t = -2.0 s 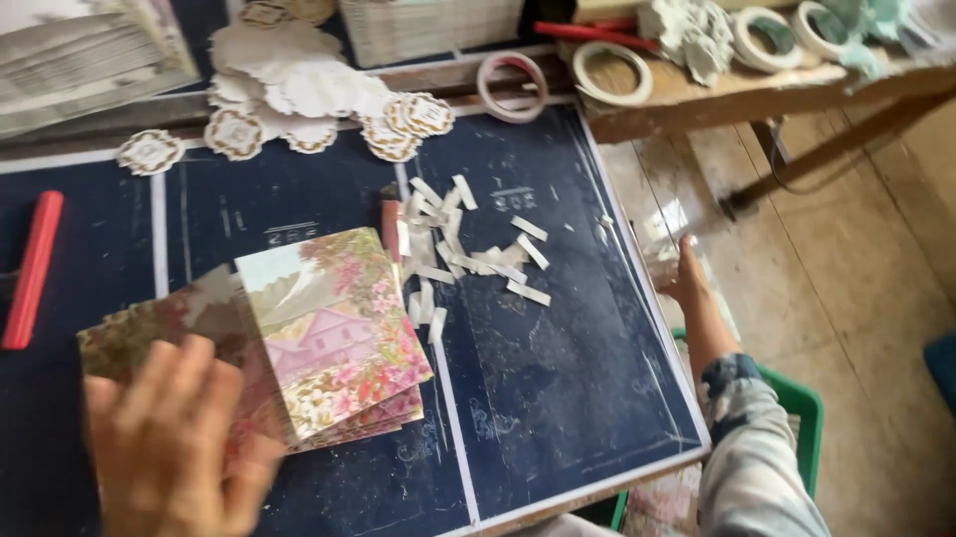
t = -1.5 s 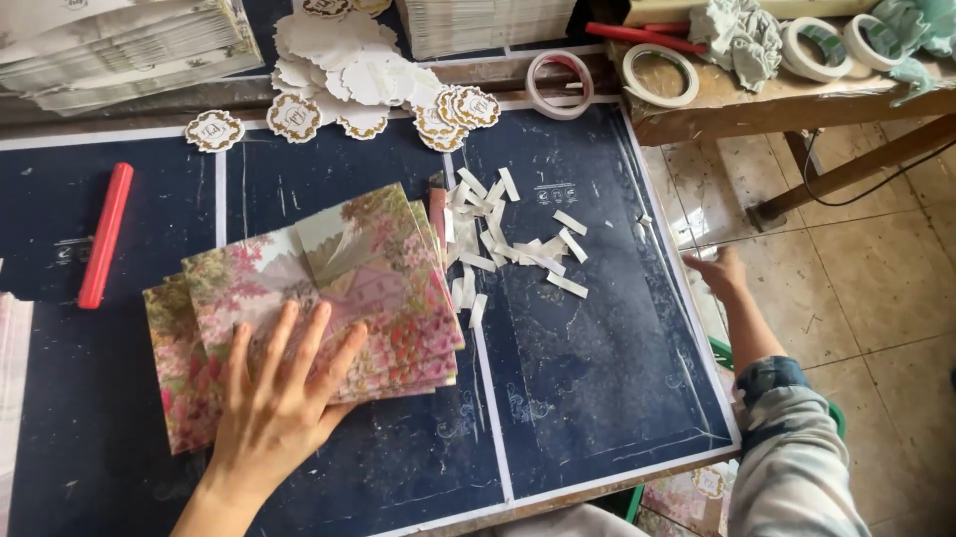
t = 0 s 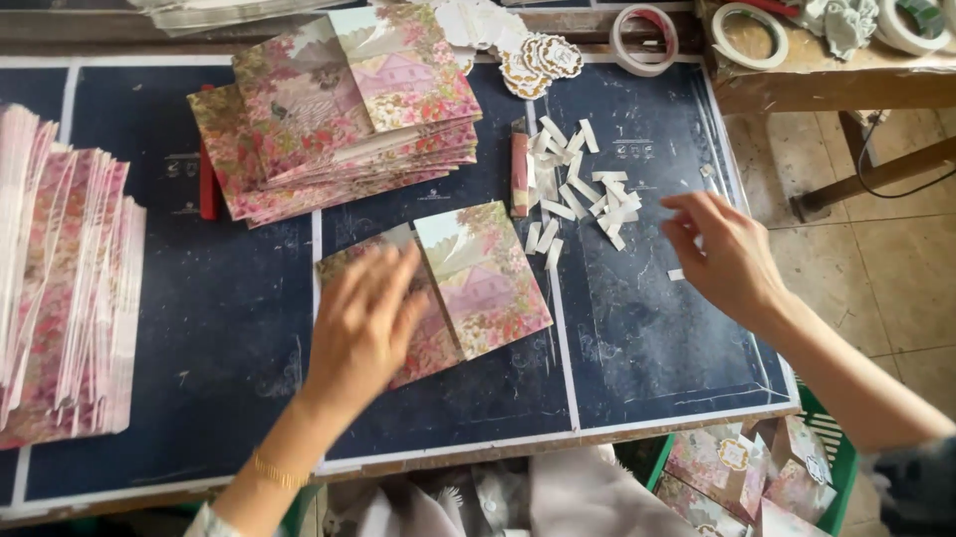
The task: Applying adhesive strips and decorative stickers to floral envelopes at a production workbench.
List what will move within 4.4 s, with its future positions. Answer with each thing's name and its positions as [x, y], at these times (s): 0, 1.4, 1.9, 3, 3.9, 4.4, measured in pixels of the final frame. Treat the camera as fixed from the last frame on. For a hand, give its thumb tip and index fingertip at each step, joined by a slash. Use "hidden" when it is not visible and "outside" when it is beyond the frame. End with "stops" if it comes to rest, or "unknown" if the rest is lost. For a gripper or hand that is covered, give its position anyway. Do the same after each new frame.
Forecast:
white and gold scalloped sticker: hidden hidden hidden [498, 130] [498, 225] [494, 230]
small reddish craft knife: [520, 170] [534, 59] [479, 43] hidden [520, 188] [521, 203]
left hand: [428, 301]/[419, 254] [396, 229]/[399, 227] [398, 234]/[402, 240] [391, 248]/[416, 231] [475, 230]/[471, 235] [475, 251]/[480, 265]
right hand: [661, 225]/[657, 202] [538, 69]/[554, 84] [472, 91]/[487, 53] [504, 150]/[517, 131] [518, 209]/[527, 193] [529, 224]/[510, 179]

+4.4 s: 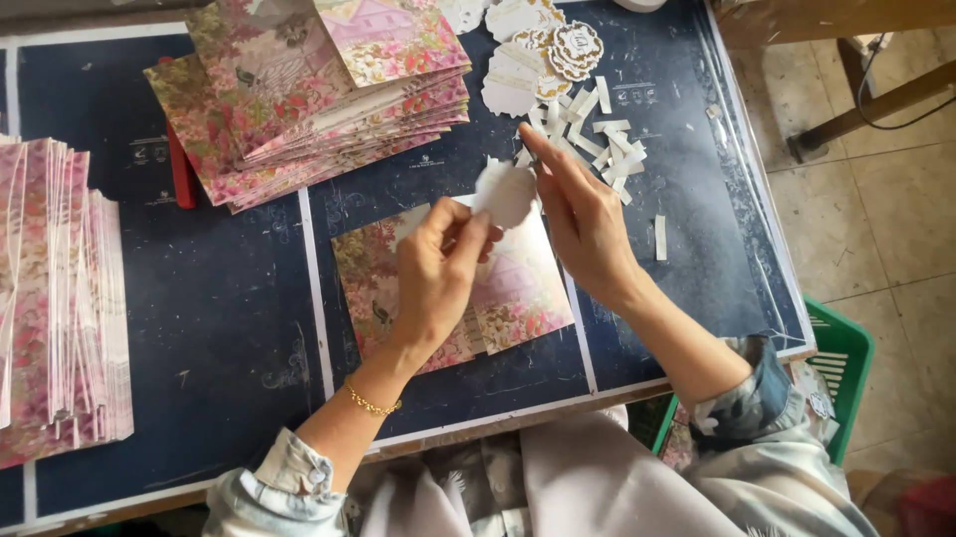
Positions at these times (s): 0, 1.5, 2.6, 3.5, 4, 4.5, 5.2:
white and gold scalloped sticker: [503, 194] [400, 149] [487, 237] [454, 276] stops
small reddish craft knife: [535, 161] hidden [547, 238] [484, 243] [481, 240] [480, 245] [469, 279]
left hand: [485, 218]/[491, 233] [403, 181]/[410, 195] [380, 249]/[393, 221] [421, 272]/[430, 232] [427, 279]/[430, 232] [429, 281]/[430, 233] [356, 108]/[328, 26]
right hand: [541, 185]/[520, 136] [672, 179]/[684, 163] [510, 231]/[523, 242] [475, 265]/[472, 252] [473, 264]/[465, 248] [476, 262]/[491, 263] [470, 272]/[465, 267]

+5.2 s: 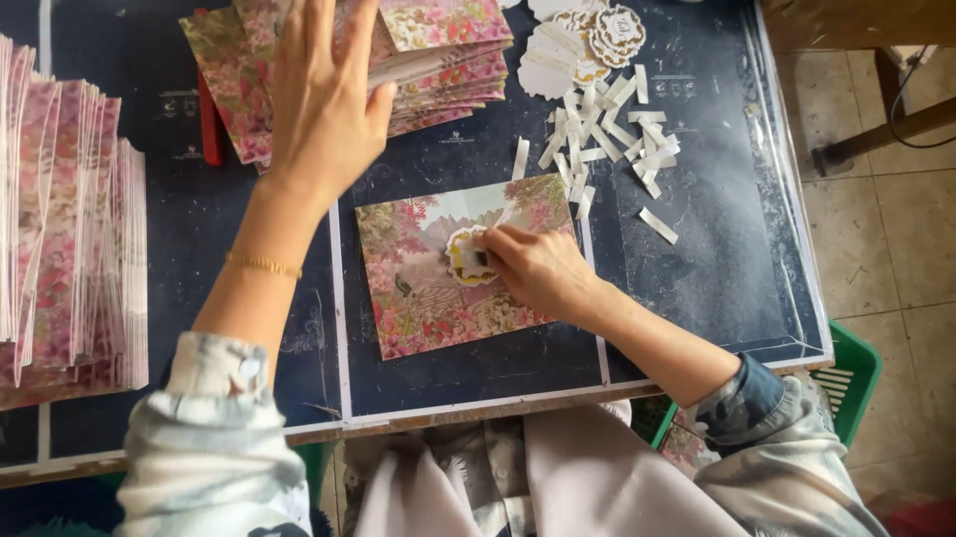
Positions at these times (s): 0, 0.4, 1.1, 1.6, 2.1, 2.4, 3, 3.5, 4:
floral gatefold envelope: [381, 27] [419, 150] [470, 253] [461, 259] stops
white and gold scalloped sticker: hidden hidden [547, 70] [539, 78] [512, 162] [478, 164] [478, 172] [482, 223] [467, 244]
small reddish craft knife: [487, 258] [571, 250] [520, 214] [568, 53] [556, 130] [510, 155] [518, 172] [525, 185] [493, 207]
left hand: [387, 73]/outside [381, 195]/[402, 130] [473, 300]/[468, 266] [492, 207]/[478, 218] [481, 191]/[474, 187] [468, 183]/[463, 204] [461, 182]/[461, 211] [423, 190]/[441, 163] [418, 201]/[426, 154]
right hand: [489, 251]/[484, 245] [551, 278]/[561, 284] [512, 236]/[517, 215] [536, 103]/[575, 67] [535, 149]/[543, 132] [501, 178]/[494, 138] [553, 162]/[580, 135] [500, 214]/[522, 228] [481, 246]/[497, 239]

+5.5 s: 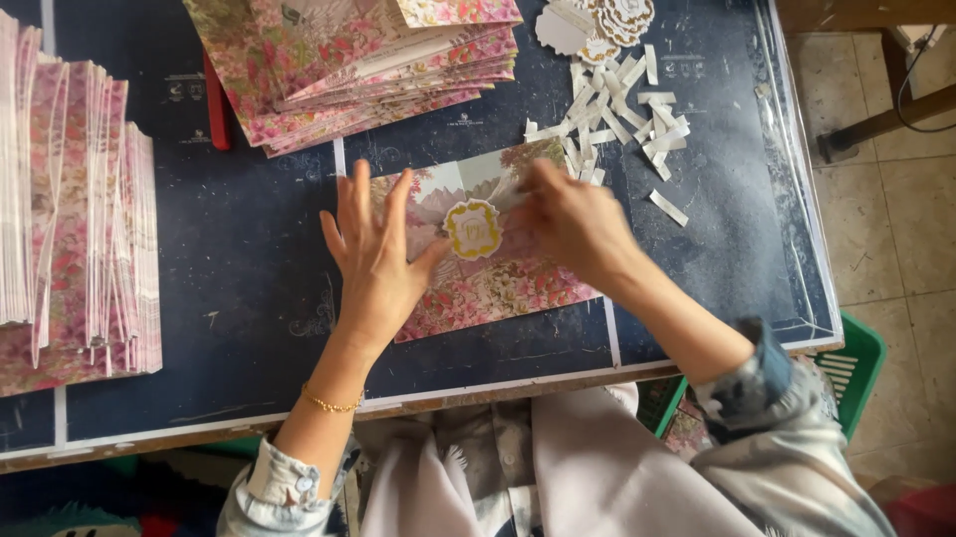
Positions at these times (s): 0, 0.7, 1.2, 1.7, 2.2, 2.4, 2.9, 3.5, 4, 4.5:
floral gatefold envelope: [476, 242] [465, 198] [543, 272] [524, 269] [471, 267] [475, 270] [487, 290] [487, 290] [487, 290] hidden
floral gatefold envelope: [381, 27] [381, 27] [381, 27] [381, 27] [381, 27] [381, 27] [381, 27] [381, 27] [477, 177] [493, 262]
white and gold scalloped sticker: [474, 228] [417, 184] [530, 258] [526, 266] [480, 259] [463, 260] [480, 260] [480, 260] hidden hidden
small reddish craft knife: hidden hidden hidden hidden [557, 254] [555, 255] [494, 317] [484, 283] [478, 279] hidden
left hand: [446, 244]/[410, 171] [342, 208]/[315, 168] [428, 259]/[420, 213] [436, 259]/[428, 209] [445, 236]/[427, 177] [410, 215]/[396, 161] [481, 251]/[474, 198] [406, 77]/outside [430, 228]/[441, 156] [455, 318]/[460, 256]
right hand: [531, 215]/[531, 192] [591, 245]/[592, 238] [606, 325]/[623, 323] [601, 295]/[624, 257] [563, 272]/[555, 230] [561, 271]/[551, 230] [506, 307]/[475, 273] [480, 305]/[473, 259] [491, 298]/[474, 262] [583, 381]/[584, 384]

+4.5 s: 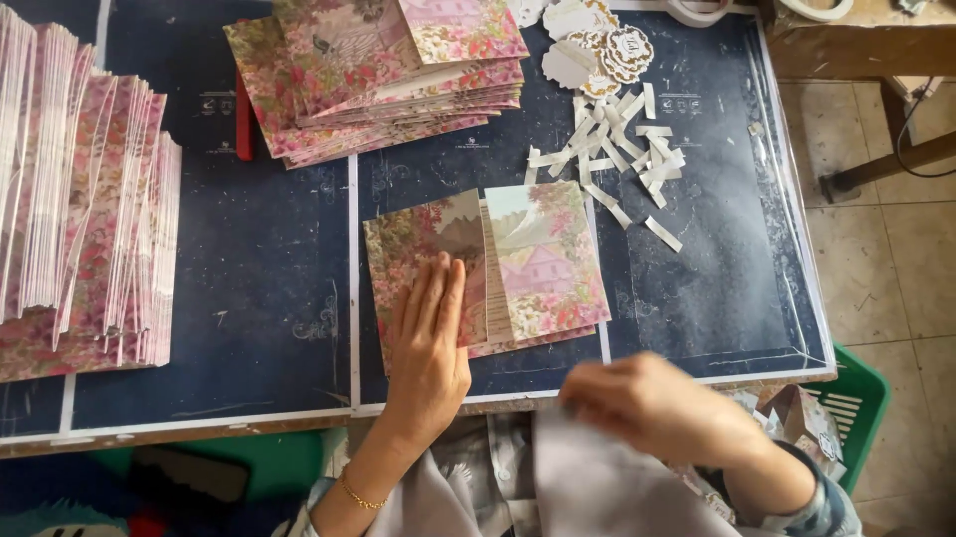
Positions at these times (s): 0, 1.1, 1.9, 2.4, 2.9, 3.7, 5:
white and gold scalloped sticker: [566, 63] [565, 65] [480, 191] [483, 196] [478, 196] [491, 224] [478, 270]
small reddish craft knife: hidden [587, 41] hidden hidden [892, 426] hidden [503, 250]
left hand: [449, 327]/[457, 266] [473, 284]/[491, 266] [469, 214]/[472, 235] [472, 217]/[477, 243] [466, 220]/[473, 238] [453, 221]/[470, 228] [461, 283]/[444, 238]
right hand: [570, 392]/[571, 396] [563, 72]/[604, 43] [508, 210]/[491, 171] [621, 183]/[635, 128] [948, 397]/[953, 414] [517, 225]/[532, 242] [503, 272]/[495, 243]

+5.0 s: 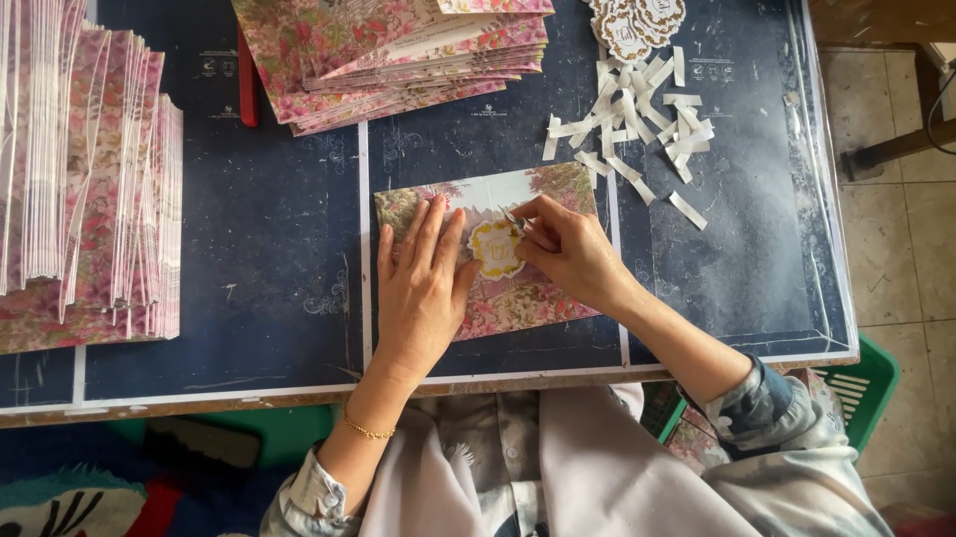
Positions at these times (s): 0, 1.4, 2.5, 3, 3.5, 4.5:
floral gatefold envelope: [418, 18] outside [503, 256] stops
white and gold scalloped sticker: hidden hidden hidden [629, 38] [618, 13] [527, 185]
small reddish craft knife: [523, 227] [499, 301] hidden hidden [606, 11] [539, 202]
left hand: [481, 261]/[464, 213] [388, 13]/outside [469, 298]/[474, 248] [523, 277]/[519, 263] [508, 266]/[517, 253] [513, 207]/[511, 192]
right hand: [523, 250]/[515, 220] [509, 292]/[501, 258] [566, 378]/[569, 373] [635, 124]/[632, 134] [608, 17]/[632, 47] [554, 217]/[529, 185]

